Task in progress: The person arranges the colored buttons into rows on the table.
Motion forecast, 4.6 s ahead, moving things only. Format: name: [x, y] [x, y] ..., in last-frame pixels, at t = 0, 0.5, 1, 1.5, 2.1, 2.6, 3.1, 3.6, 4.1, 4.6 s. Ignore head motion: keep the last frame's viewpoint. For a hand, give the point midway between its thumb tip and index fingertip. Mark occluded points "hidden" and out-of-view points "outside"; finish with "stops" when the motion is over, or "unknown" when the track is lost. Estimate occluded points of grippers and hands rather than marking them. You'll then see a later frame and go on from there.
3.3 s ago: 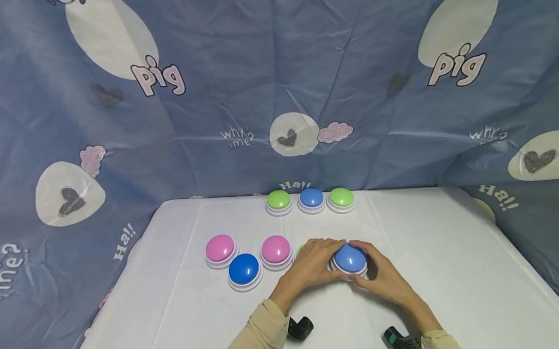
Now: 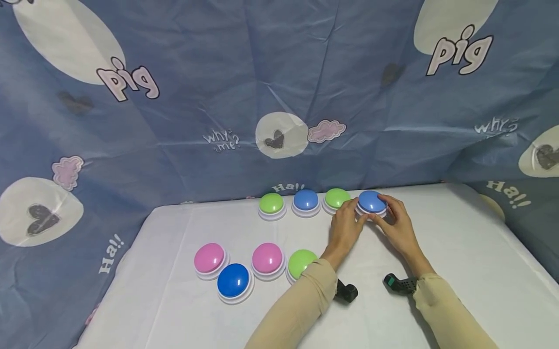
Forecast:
left hand: [357, 206] [357, 203] [360, 205] [361, 209] [359, 210] [357, 210] [353, 218] [334, 241] [304, 260] [295, 267]
right hand: [368, 206] [369, 203] [369, 201] [368, 202] [367, 202] [368, 203] [369, 212] [352, 234] [323, 255] [307, 267]

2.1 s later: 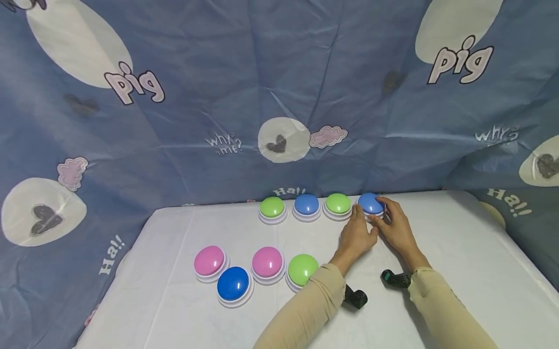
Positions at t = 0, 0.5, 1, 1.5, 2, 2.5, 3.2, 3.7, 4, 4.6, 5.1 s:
green button: [303, 269] [303, 269] [303, 269] [303, 269] [303, 269] [305, 270] [305, 270] [305, 271] [306, 269] [307, 262] [303, 256]
left hand: [360, 215] [358, 215] [354, 223] [335, 246] [305, 264] [295, 271] [295, 271] [295, 271] [295, 271] [297, 264] [293, 258]
right hand: [368, 207] [369, 208] [370, 217] [352, 239] [324, 259] [307, 272] [305, 275] [305, 275] [305, 274] [306, 266] [302, 260]

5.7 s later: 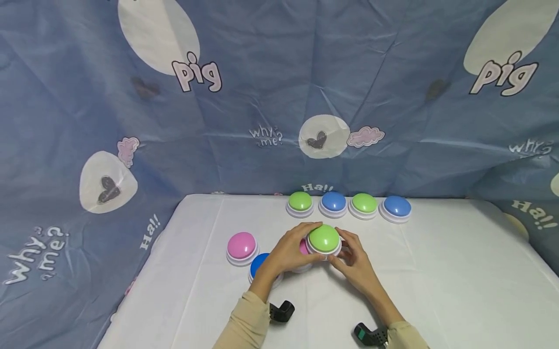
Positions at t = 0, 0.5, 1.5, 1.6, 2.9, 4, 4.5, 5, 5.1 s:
green button: [324, 240] [316, 231] [303, 223] stops
left hand: [318, 240] [307, 230] [293, 222] [293, 222] [288, 221] stops
right hand: [326, 243] [319, 235] [306, 226] [306, 225] [303, 225] [303, 227] [308, 227] [315, 232] [313, 238]

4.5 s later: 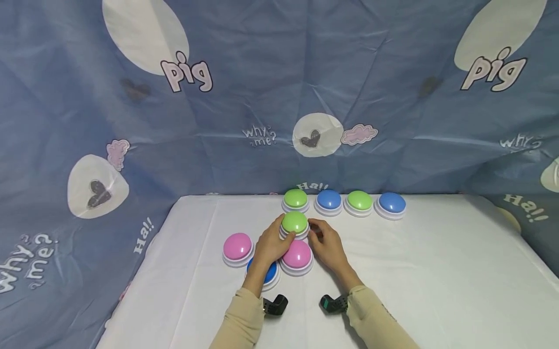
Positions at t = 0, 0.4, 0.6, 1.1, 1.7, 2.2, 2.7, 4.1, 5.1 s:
pink button: [296, 257] [296, 257] [296, 257] [296, 257] [297, 256] [297, 256] [297, 256] [311, 240] [332, 225]
right hand: [303, 226] [311, 231] [308, 237] [300, 248] [296, 252] [296, 256] [296, 256] [312, 241] [333, 227]

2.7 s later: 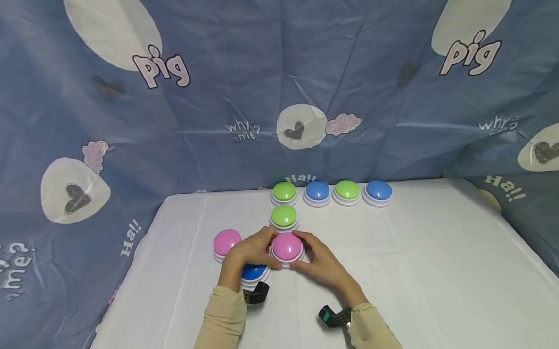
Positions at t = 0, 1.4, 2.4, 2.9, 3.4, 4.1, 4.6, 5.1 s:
pink button: [286, 249] [299, 233] [319, 217] [323, 215] [323, 214] [322, 217] stops
left hand: [275, 252] [288, 234] [306, 218] [311, 217] [310, 216] [307, 221] stops
right hand: [285, 249] [300, 233] [321, 219] [324, 218] [325, 216] [322, 220] stops

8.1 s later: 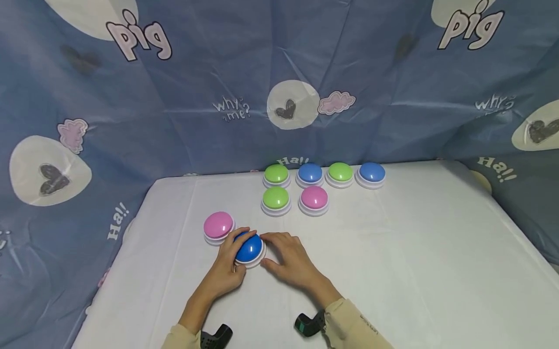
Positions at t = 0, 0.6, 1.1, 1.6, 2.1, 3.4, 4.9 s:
dark blue button: [250, 249] [251, 249] [252, 248] [252, 248] [252, 244] [281, 216] [323, 194]
left hand: [242, 249] [247, 252] [250, 248] [248, 248] [249, 244] [275, 217] [312, 198]
right hand: [255, 249] [257, 248] [257, 247] [257, 247] [259, 243] [288, 216] [330, 198]

